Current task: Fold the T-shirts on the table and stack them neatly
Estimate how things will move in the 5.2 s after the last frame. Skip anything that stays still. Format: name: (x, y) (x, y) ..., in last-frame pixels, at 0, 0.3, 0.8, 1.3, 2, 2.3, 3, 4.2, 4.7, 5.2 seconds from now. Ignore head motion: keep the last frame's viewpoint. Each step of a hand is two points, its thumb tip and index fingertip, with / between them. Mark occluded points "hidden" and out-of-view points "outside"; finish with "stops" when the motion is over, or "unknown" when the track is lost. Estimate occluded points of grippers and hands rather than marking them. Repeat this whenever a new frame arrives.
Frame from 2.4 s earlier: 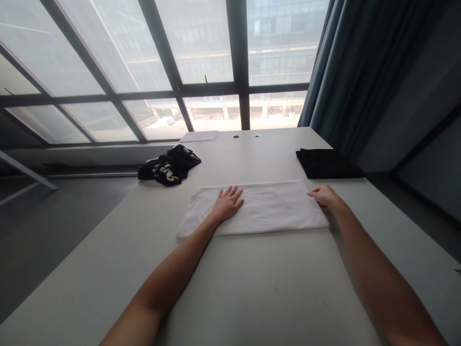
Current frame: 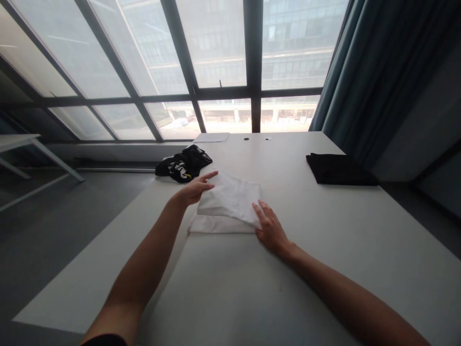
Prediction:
left hand: (216, 188)/(218, 173) (210, 204)/(213, 189) (208, 203)/(211, 188) (215, 194)/(217, 183) (229, 195)/(229, 185) (230, 196)/(229, 186) (230, 196)/(229, 186) (214, 194)/(211, 185) (232, 200)/(230, 190) (207, 199)/(202, 195)
right hand: (260, 228)/(253, 206) (259, 230)/(249, 213) (258, 232)/(245, 218) (257, 231)/(244, 219) (249, 235)/(242, 223) (241, 203)/(241, 192) (230, 208)/(234, 194) (237, 209)/(235, 203) (244, 208)/(240, 205) (243, 209)/(240, 206)

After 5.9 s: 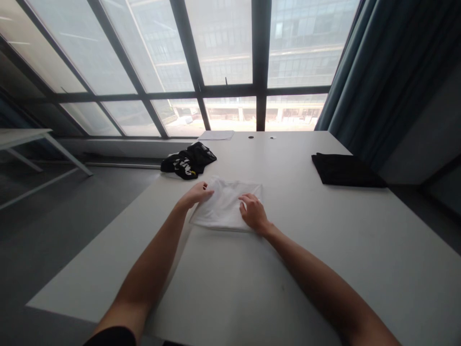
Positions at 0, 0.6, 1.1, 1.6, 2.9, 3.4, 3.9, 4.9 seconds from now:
white T-shirt: (228, 205) (243, 207) (247, 192) (286, 210) (287, 214) (287, 214) (285, 214) (283, 212)
left hand: (216, 193)/(210, 191) (245, 202)/(251, 193) (235, 188)/(235, 184) (259, 204)/(247, 189) (289, 206)/(289, 193) (288, 205)/(289, 193) (288, 205)/(289, 193) (262, 207)/(258, 196)
right hand: (242, 204)/(237, 199) (246, 192)/(247, 190) (249, 171)/(248, 161) unknown

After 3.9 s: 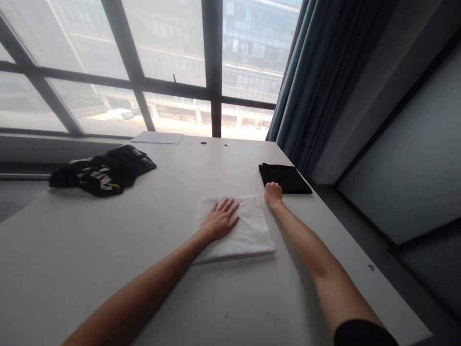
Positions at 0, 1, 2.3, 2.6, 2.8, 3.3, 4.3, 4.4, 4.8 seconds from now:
white T-shirt: (235, 228) (231, 227) (289, 173) (286, 177) (285, 178) (284, 175) (289, 175) stops
left hand: (238, 218)/(239, 204) (208, 226)/(205, 213) (273, 170)/(267, 162) (268, 175)/(264, 167) (268, 176)/(262, 166) (272, 184)/(265, 172) (238, 195)/(240, 184) (228, 201)/(232, 189) (205, 219)/(209, 207)
right hand: (269, 188)/(267, 188) (259, 220)/(261, 222) unknown

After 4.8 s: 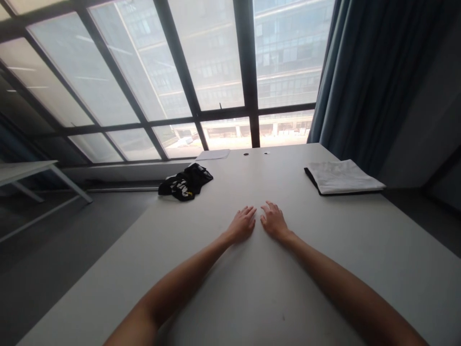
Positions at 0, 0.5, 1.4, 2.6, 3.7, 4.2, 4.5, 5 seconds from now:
black Nike T-shirt: (197, 176) (197, 176) (197, 176) (197, 176) (217, 186) (232, 200) (250, 210) (255, 212)
left hand: (255, 220)/(257, 209) (254, 221)/(258, 212) (253, 222)/(258, 212) (231, 203)/(231, 191) (233, 202)/(233, 201) (239, 201)/(238, 194) (252, 212)/(256, 203) (255, 211)/(257, 202)
right hand: (263, 216)/(262, 208) (260, 220)/(260, 211) (259, 221)/(259, 211) (259, 221)/(259, 212) (259, 220)/(260, 211) (258, 219)/(259, 211) (261, 208)/(262, 197) (260, 210)/(262, 200)

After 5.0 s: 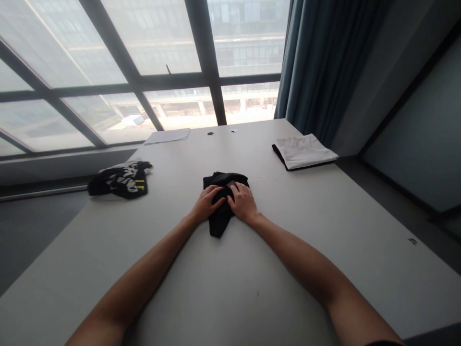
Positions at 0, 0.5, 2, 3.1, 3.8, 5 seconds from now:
black Nike T-shirt: (224, 199) (224, 196) (211, 191) (201, 196) (198, 203) (201, 215)
left hand: (224, 198)/(226, 188) (219, 197)/(222, 190) (181, 186)/(181, 182) (158, 187)/(157, 187) (178, 188)/(180, 186) (186, 194)/(177, 198)
right hand: (229, 196)/(230, 185) (246, 185)/(243, 182) (249, 187)/(249, 178) (245, 186)/(246, 188) (248, 184)/(248, 184) (238, 191)/(246, 200)

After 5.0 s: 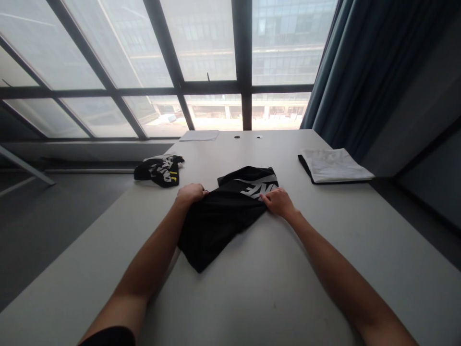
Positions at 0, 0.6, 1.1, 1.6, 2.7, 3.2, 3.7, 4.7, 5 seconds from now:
black Nike T-shirt: (225, 211) (245, 223) (240, 222) (242, 220) (256, 211) (254, 209) (255, 219) (267, 213) (267, 212)
left hand: (211, 190)/(203, 193) (223, 199)/(218, 199) (204, 180)/(196, 167) (237, 203)/(237, 192) (217, 225)/(217, 212) (195, 219)/(194, 216) (219, 194)/(216, 187) (215, 209)/(218, 199) (207, 211)/(208, 210)
right hand: (261, 195)/(267, 205) (270, 191)/(269, 191) (265, 196)/(264, 199) (272, 215)/(264, 209) (287, 226)/(282, 213) (304, 232)/(294, 218) (288, 224)/(281, 212) (278, 250)/(274, 239) (288, 247)/(279, 248)

